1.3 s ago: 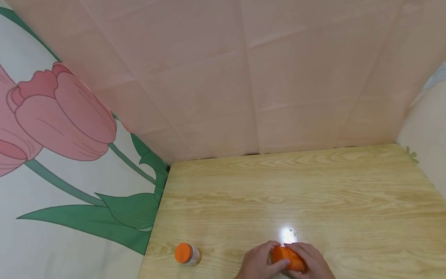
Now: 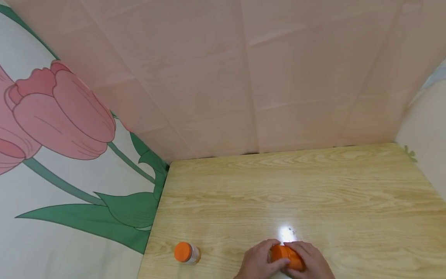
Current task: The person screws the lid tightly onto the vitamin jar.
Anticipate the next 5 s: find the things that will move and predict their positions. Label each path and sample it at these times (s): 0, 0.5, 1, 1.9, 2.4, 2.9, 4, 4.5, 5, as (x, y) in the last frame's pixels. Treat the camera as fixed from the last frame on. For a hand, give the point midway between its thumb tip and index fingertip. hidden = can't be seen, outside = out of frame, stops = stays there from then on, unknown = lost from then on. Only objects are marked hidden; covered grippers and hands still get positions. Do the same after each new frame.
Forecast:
orange jar lid: (278, 255) (279, 256) (280, 255) (281, 254) (283, 255) (283, 255) (287, 257) (289, 260) (296, 265)
orange vitamin jar: (295, 260) (297, 260) (297, 260) (298, 259) (299, 260) (299, 260) (302, 262) (305, 264) (307, 269)
left hand: (294, 252) (297, 255) (297, 254) (298, 255) (299, 257) (300, 257) (303, 260) (303, 261) (305, 266)
right hand: (291, 258) (293, 257) (294, 258) (296, 256) (293, 257) (293, 257) (296, 258) (297, 261) (301, 266)

